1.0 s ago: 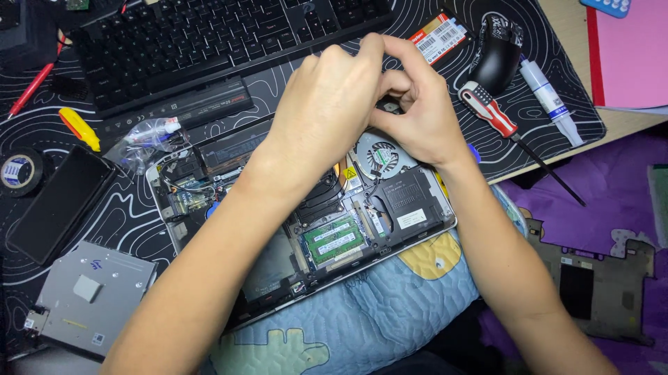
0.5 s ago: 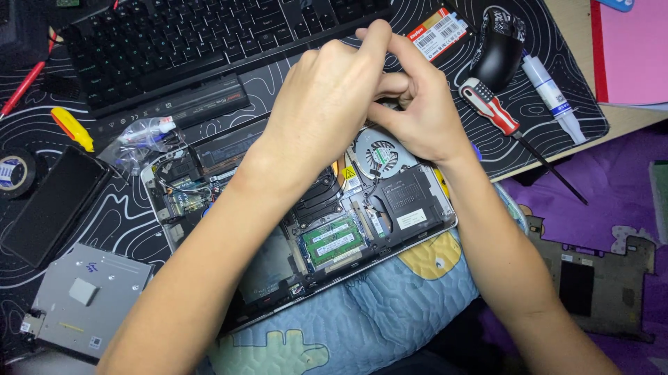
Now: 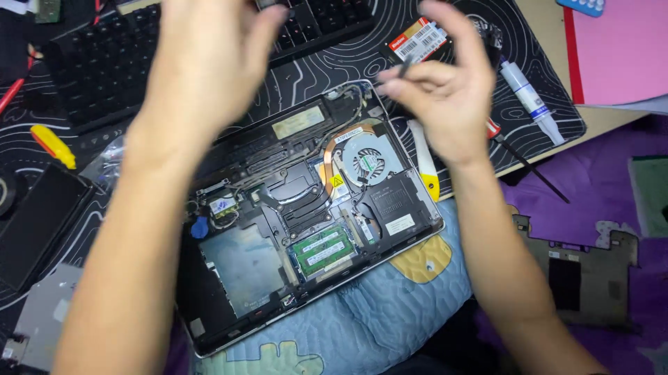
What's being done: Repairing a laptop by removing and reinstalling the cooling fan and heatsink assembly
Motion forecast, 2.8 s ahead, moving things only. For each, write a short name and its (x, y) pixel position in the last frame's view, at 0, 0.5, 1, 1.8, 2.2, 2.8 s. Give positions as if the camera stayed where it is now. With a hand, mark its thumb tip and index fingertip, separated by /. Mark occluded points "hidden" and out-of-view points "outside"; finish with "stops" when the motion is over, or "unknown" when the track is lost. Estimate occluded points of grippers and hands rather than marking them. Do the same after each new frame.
stars-and-stripes handled screwdriver: (498, 135) (498, 119) (498, 107) (483, 160) (435, 155) (427, 160)
small thin black plastic piece: (405, 68) (429, 102) stops
tiny screw: hidden hidden hidden (277, 231) (256, 216) (243, 211)
right hand: (379, 89)/(421, 15) (436, 107)/(447, 86) (480, 119)/(492, 83) (576, 157)/(569, 97) (508, 150)/(532, 99) (504, 157)/(516, 102)

